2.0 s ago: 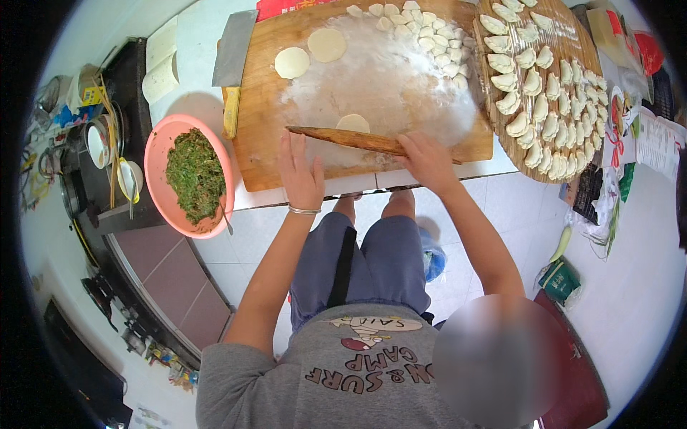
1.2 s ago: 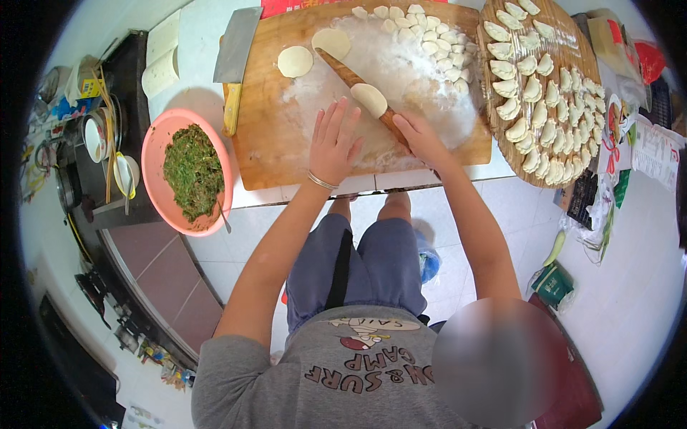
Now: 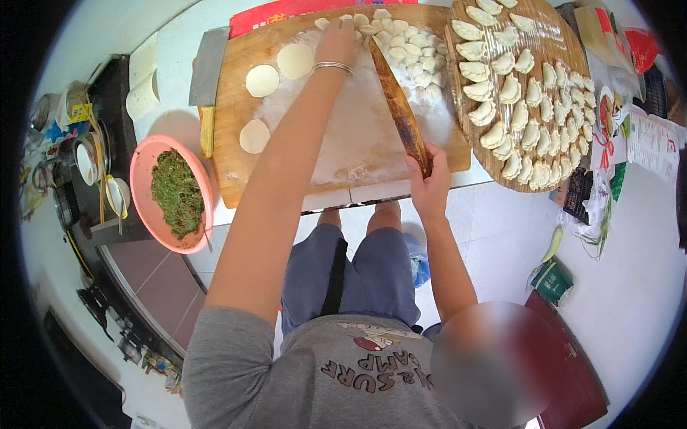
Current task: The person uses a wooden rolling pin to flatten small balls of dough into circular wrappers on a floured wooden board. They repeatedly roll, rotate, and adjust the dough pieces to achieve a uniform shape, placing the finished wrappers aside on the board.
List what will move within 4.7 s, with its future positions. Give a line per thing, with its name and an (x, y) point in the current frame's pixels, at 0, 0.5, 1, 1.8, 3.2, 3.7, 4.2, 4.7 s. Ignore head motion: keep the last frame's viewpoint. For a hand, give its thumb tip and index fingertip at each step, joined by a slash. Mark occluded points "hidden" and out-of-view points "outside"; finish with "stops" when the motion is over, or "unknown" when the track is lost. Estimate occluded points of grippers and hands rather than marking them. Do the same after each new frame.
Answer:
tapered wooden rolling pin: (400, 109) (396, 112) (360, 153) (362, 151) (365, 138) (366, 157) (391, 95) (423, 91)
dough piece / wrapper: (346, 32) (349, 134) (354, 145) (354, 145) (354, 145) (354, 145) (354, 145) (385, 113)
left hand: (362, 42)/(354, 30) (375, 130)/(361, 103) (314, 150)/(298, 122) (341, 163)/(324, 131) (336, 153)/(319, 123) (340, 165)/(327, 134) (368, 121)/(363, 97) (400, 133)/(404, 101)
right hand: (411, 158)/(423, 146) (408, 162)/(420, 148) (381, 162)/(380, 140) (383, 161)/(386, 138) (387, 134)/(385, 103) (392, 157)/(392, 127) (416, 142)/(421, 130) (431, 149)/(434, 140)

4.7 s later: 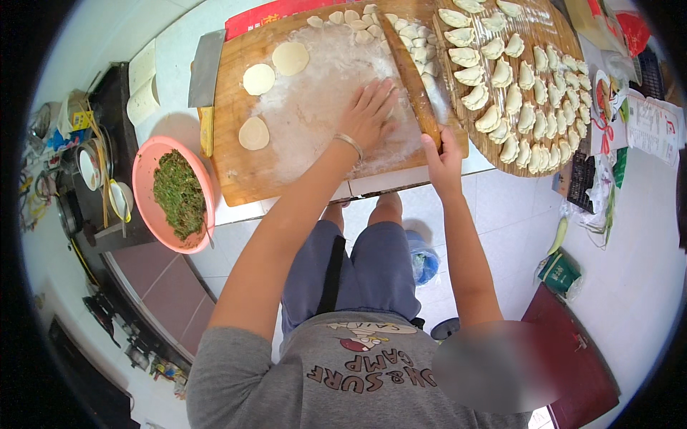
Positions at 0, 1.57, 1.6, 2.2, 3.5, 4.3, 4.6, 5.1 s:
tapered wooden rolling pin: (411, 79) (360, 128) (361, 128) (370, 135) (406, 68) (389, 86) (380, 89) (367, 139)
dough piece / wrapper: (374, 103) (359, 130) (360, 130) (352, 126) (357, 127) (337, 53) stops
dough piece / wrapper: (315, 21) (315, 21) (315, 21) (315, 21) (315, 21) (342, 111) (344, 133) (350, 141)
left hand: (393, 124)/(394, 92) (339, 118)/(356, 111) (343, 118)/(357, 113) (327, 148)/(310, 122) (352, 118)/(346, 109) (351, 123)/(350, 102) (370, 126)/(354, 99) (313, 143)/(293, 116)
right hand: (423, 136)/(426, 128) (389, 146)/(371, 158) (388, 147)/(374, 156) (398, 147)/(396, 127) (419, 120)/(428, 109) (410, 143)/(418, 130) (405, 143)/(414, 129) (399, 149)/(396, 130)

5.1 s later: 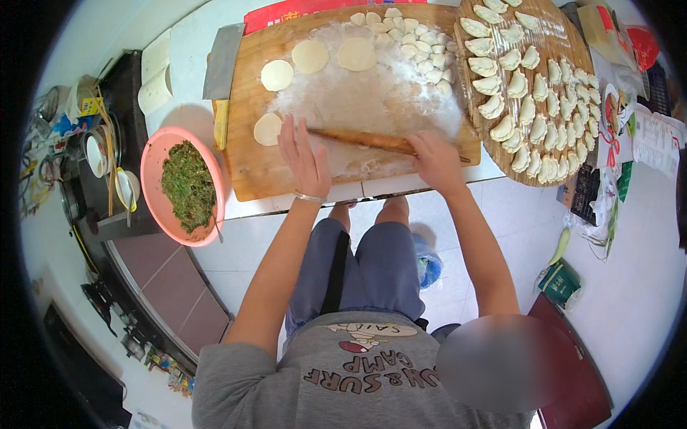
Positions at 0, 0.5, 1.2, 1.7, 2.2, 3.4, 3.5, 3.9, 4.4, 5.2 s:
tapered wooden rolling pin: (381, 142) (369, 143) (375, 136) (396, 107) (376, 136) (417, 90) (417, 92) (411, 99) (411, 101) (376, 144)
dough piece / wrapper: (365, 142) (365, 142) (364, 141) (377, 139) (375, 138) (375, 139) (376, 139) (374, 140) (379, 146) (364, 133)
left hand: (328, 143)/(308, 115) (338, 158)/(319, 127) (365, 159)/(371, 145) (371, 163)/(375, 122) (346, 147)/(332, 113) (371, 131)/(368, 117) (373, 130)/(368, 120) (368, 129)/(364, 123) (377, 147)/(377, 140) (334, 144)/(325, 120)
right hand: (411, 153)/(410, 133) (389, 143)/(388, 111) (408, 151)/(407, 146) (432, 142)/(438, 127) (404, 137)/(409, 105) (433, 144)/(442, 135) (432, 145)/(441, 137) (428, 152)/(438, 142) (427, 153)/(435, 144) (405, 151)/(404, 129)

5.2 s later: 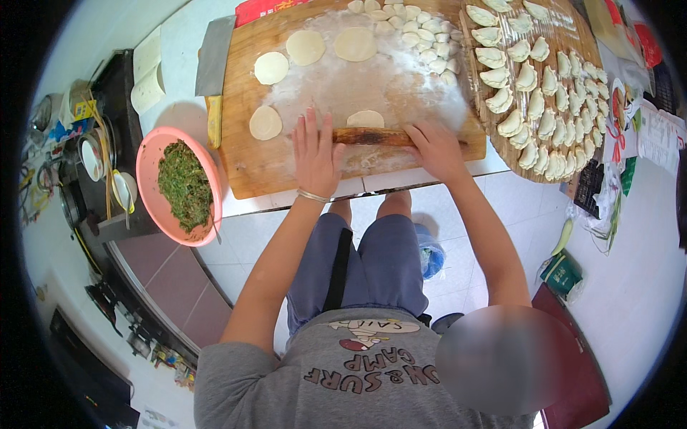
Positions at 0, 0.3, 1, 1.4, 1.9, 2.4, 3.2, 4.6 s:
tapered wooden rolling pin: (378, 137) (376, 132) (379, 123) (399, 106) (407, 91) (400, 90) (406, 93) (376, 119)
dough piece / wrapper: (366, 125) (366, 125) (387, 131) (393, 125) (352, 113) (332, 113) (356, 131) (364, 132)
left hand: (334, 137)/(324, 113) (347, 142)/(333, 109) (384, 131)/(383, 121) (381, 124)/(380, 114) (333, 107)/(325, 98) (342, 135)/(325, 102) (386, 166)/(378, 127) (344, 129)/(331, 91)
right hand: (408, 144)/(407, 121) (399, 133)/(403, 96) (411, 147)/(415, 144) (431, 142)/(430, 143) (437, 137)/(438, 134) (432, 136)/(432, 135) (436, 140)/(437, 136) (402, 120)/(405, 85)

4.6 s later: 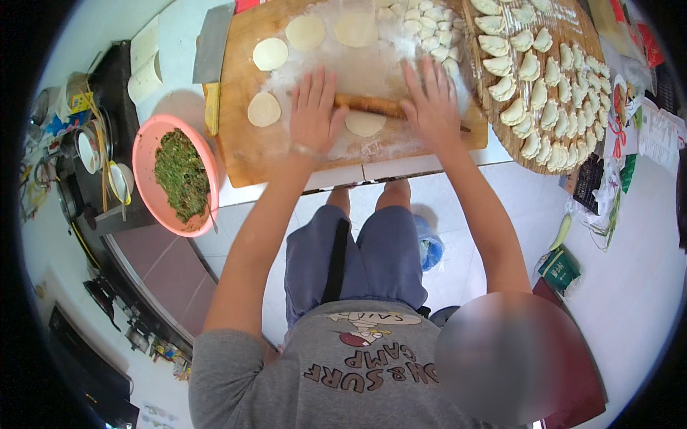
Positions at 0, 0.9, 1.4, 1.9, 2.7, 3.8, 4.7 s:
tapered wooden rolling pin: (378, 106) (375, 110) (400, 85) (441, 92) (421, 83) (381, 117) (393, 94)
dough piece / wrapper: (365, 119) (381, 123) (292, 144) stops
dough piece / wrapper: (451, 66) (451, 66) (451, 66) (442, 57) (364, 98) (378, 114) (404, 119)
left hand: (345, 116)/(332, 78) (363, 123)/(363, 115) (293, 125)/(283, 113) (445, 72)/(448, 55) (380, 111)/(376, 93) (354, 114)/(340, 85) (396, 129)/(400, 116)
right hand: (404, 107)/(408, 72) (403, 140)/(408, 133) (428, 133)/(432, 125) (461, 152)/(463, 144) (445, 137)/(447, 125) (402, 114)/(403, 81) (425, 123)/(423, 132)

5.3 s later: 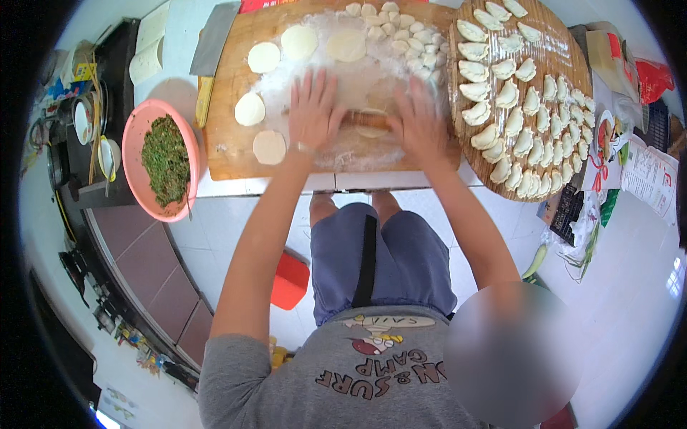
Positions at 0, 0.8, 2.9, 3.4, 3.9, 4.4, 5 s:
tapered wooden rolling pin: (368, 119) (373, 101) (379, 101) (372, 113) (378, 100) stops
dough piece / wrapper: (370, 124) (382, 103) (383, 117) (330, 125) (343, 127) (359, 119) (340, 142)
left hand: (345, 106)/(332, 74) (378, 109)/(374, 84) (380, 120)/(377, 114) (311, 131)/(299, 121) (379, 148)/(358, 114) (392, 129)/(365, 100) (372, 158)/(342, 127)
right hand: (392, 119)/(402, 90) (402, 127)/(406, 107) (414, 139)/(410, 145) (407, 147)/(416, 134) (410, 142)/(420, 129) stops

